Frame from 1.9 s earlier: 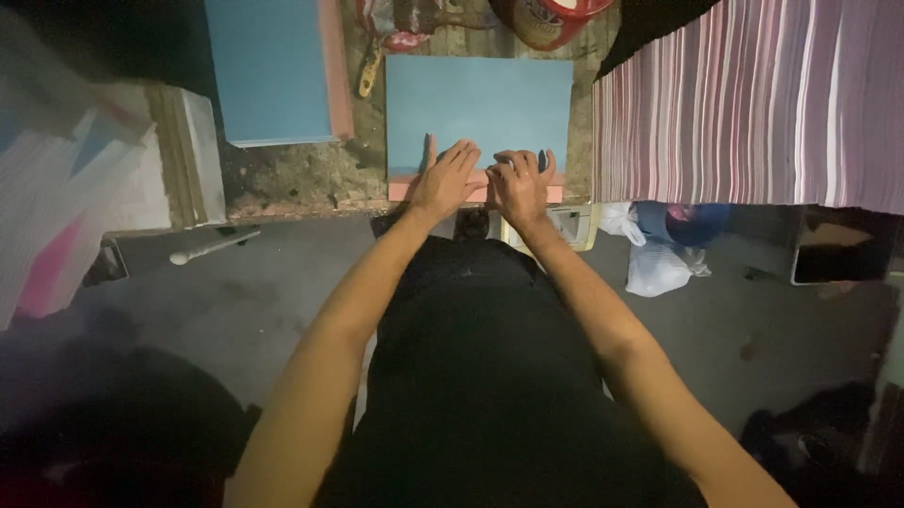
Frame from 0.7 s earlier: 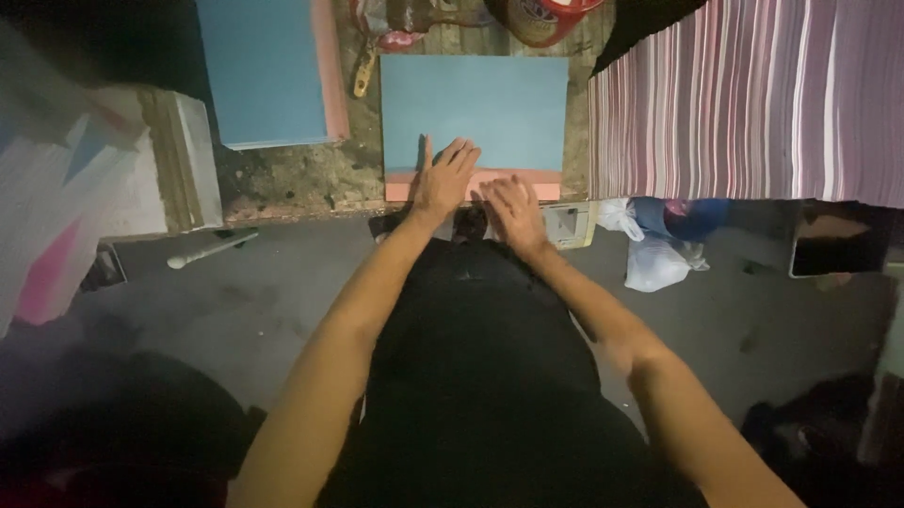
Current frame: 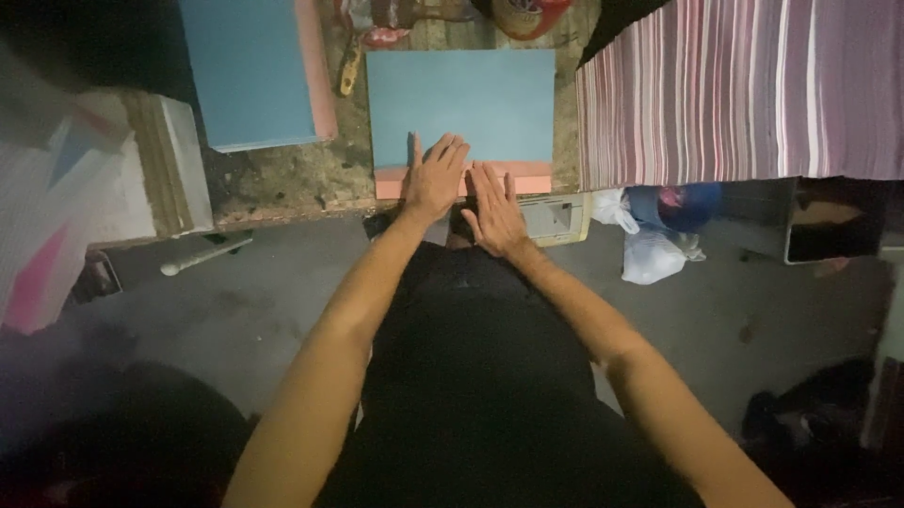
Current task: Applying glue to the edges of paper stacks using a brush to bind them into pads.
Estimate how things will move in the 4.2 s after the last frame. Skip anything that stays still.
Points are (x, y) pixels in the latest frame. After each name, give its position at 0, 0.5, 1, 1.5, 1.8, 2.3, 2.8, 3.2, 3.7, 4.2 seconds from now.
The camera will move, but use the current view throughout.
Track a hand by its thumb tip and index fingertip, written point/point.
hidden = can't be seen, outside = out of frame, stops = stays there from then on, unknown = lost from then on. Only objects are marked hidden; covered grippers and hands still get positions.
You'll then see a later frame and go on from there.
left hand: (466, 166)/(466, 147) (500, 162)/(498, 130) (546, 169)/(545, 129) (546, 162)/(547, 132) (547, 160)/(545, 133) (539, 167)/(545, 131) (527, 157)/(533, 125) (499, 179)/(483, 116) (431, 188)/(427, 122) (387, 190)/(381, 142)
right hand: (460, 208)/(469, 169) (545, 170)/(547, 161) (551, 168)/(557, 159) (548, 161)/(554, 162) (558, 171)/(561, 156) (531, 190)/(549, 157) (527, 190)/(540, 157) (515, 177)/(522, 161) (480, 167)/(482, 157) (383, 177)/(385, 163)

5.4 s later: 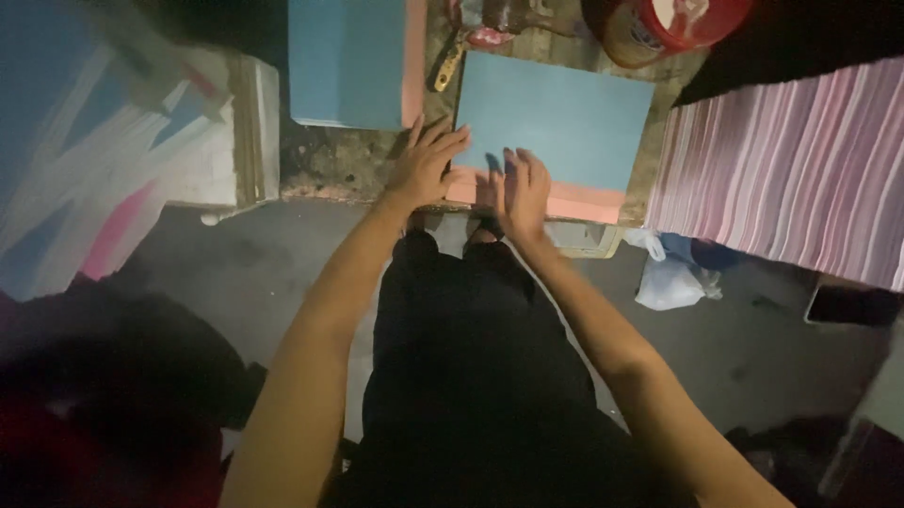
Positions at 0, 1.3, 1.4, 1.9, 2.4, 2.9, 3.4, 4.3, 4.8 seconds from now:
left hand: (472, 174)/(469, 140) (486, 177)/(487, 136) (475, 163)/(488, 135) (504, 183)/(490, 137) (485, 161)/(492, 138) (469, 155)/(487, 140) (512, 180)/(516, 135) (544, 184)/(542, 138) (578, 213)/(586, 155)
right hand: (495, 173)/(505, 155) (508, 188)/(532, 148) (501, 180)/(528, 134) (505, 168)/(530, 123) (498, 178)/(531, 126) (506, 175)/(530, 126) (523, 181)/(556, 126) (557, 194)/(593, 137) (584, 203)/(598, 176)

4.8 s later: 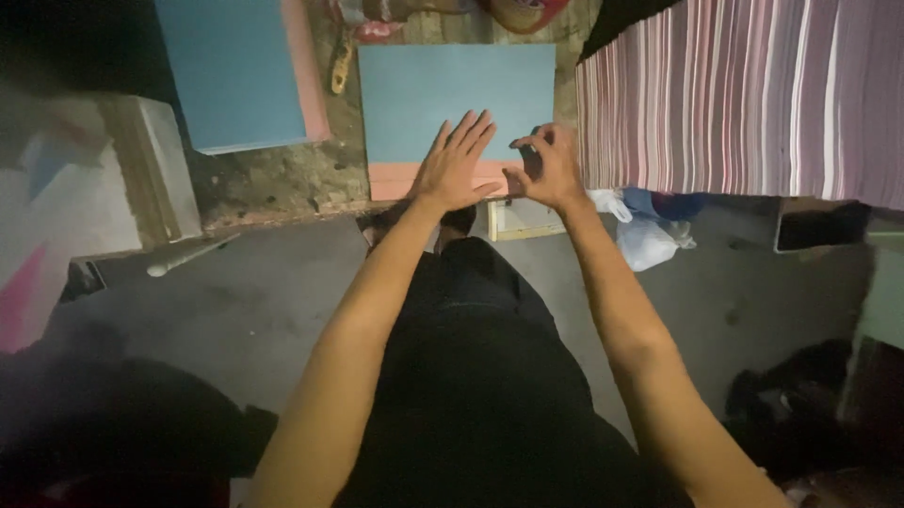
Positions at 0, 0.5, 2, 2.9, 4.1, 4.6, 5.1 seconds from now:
left hand: (504, 185)/(497, 126) (513, 182)/(508, 126) (537, 163)/(523, 116) (549, 153)/(553, 118) (462, 197)/(445, 158) (466, 198)/(442, 157) (441, 203)/(417, 160)
right hand: (505, 174)/(512, 144) (511, 162)/(515, 153) (543, 168)/(564, 151) (551, 171)/(561, 156) (478, 195)/(492, 157) (482, 190)/(491, 154) (485, 195)/(499, 157)

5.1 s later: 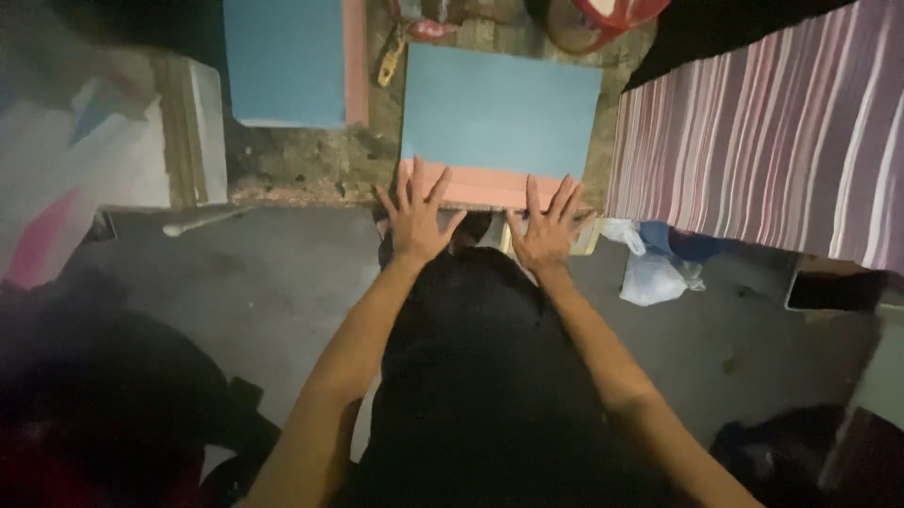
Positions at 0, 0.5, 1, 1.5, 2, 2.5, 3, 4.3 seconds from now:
left hand: (466, 212)/(451, 167) (473, 213)/(459, 166) (481, 217)/(477, 175) (447, 189)/(447, 150) (418, 180)/(420, 142) (418, 183)/(423, 144) (415, 178)/(423, 142) (466, 193)/(478, 145)
right hand: (510, 211)/(530, 176) (498, 210)/(517, 175) (494, 213)/(515, 175) (470, 192)/(478, 153) (453, 189)/(461, 147) (421, 186)/(425, 139) (466, 191)/(478, 148) (519, 196)/(517, 203)

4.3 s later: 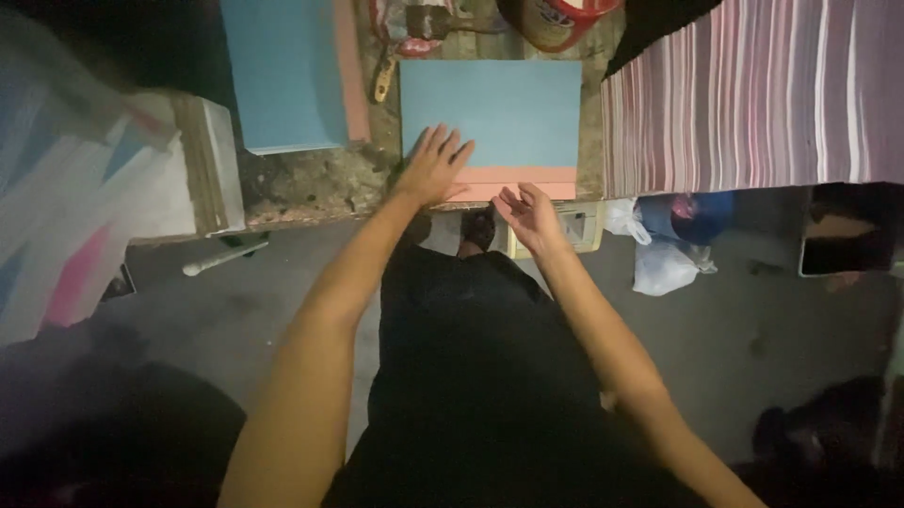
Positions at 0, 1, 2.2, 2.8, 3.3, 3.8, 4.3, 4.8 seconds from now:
blue paper pad with pink spine: (490, 121) (515, 125) (291, 47) (276, 36) (285, 41) stops
left hand: (469, 190)/(476, 142) (475, 116)/(454, 45) (210, 4)/outside (205, 70)/(190, 72) (313, 105)/(307, 77) (333, 86)/(314, 43) (264, 75)/(216, 68) (324, 147)/(303, 85)
right hand: (521, 185)/(519, 192) (541, 165)/(548, 173) (345, 30)/(347, 22) (303, 84)/(323, 55) (305, 14)/outside outside outside (337, 102)/(356, 102)

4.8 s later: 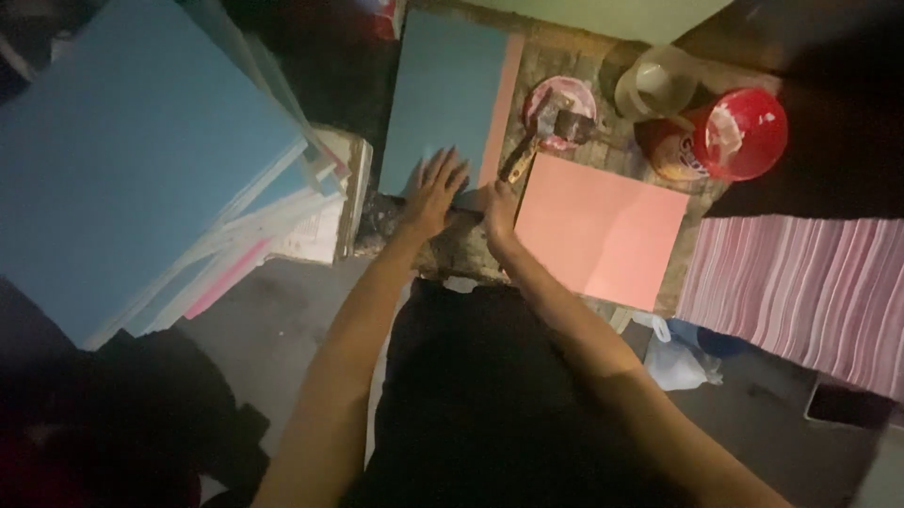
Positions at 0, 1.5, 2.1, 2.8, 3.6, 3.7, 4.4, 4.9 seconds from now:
left hand: (461, 213)/(468, 160) (467, 183)/(450, 159) (468, 182)/(447, 163) (484, 220)/(487, 188) (459, 179)/(461, 142) (457, 194)/(464, 137) (430, 205)/(409, 117) (444, 216)/(407, 126)
right hand: (488, 180)/(495, 178) (498, 173)/(461, 173) (497, 174)/(466, 174) (494, 188)/(513, 173) (471, 76)/(489, 39) (465, 69)/(486, 27) (453, 86)/(471, 48) (458, 85)/(469, 46)

